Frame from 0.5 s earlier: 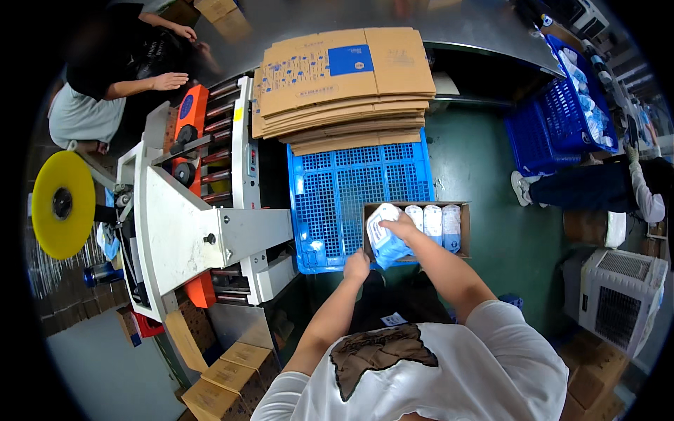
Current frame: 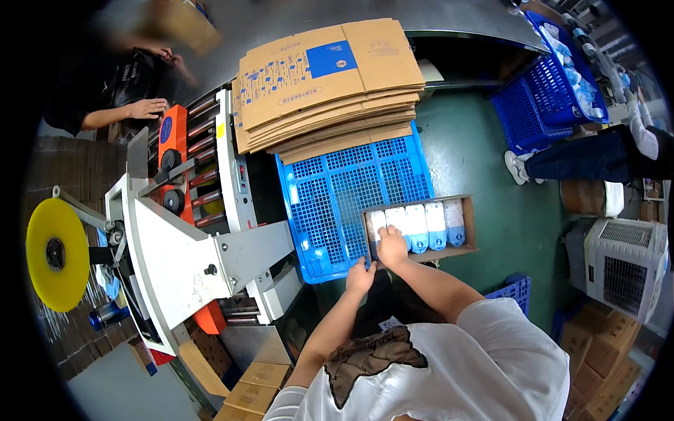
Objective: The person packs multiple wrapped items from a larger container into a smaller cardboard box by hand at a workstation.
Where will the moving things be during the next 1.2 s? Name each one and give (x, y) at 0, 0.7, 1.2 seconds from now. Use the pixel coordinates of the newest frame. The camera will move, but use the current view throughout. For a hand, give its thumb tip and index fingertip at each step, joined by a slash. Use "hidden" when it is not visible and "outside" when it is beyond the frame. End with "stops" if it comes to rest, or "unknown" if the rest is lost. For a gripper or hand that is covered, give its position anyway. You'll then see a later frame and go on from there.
small open cardboard box: (421, 228) (414, 221) (272, 35)
left hand: (374, 262)/(363, 256) (362, 235)/(353, 236) (134, 12)/(141, 16)
right hand: (376, 253)/(379, 232) (466, 235)/(471, 234) (373, 87)/(371, 75)

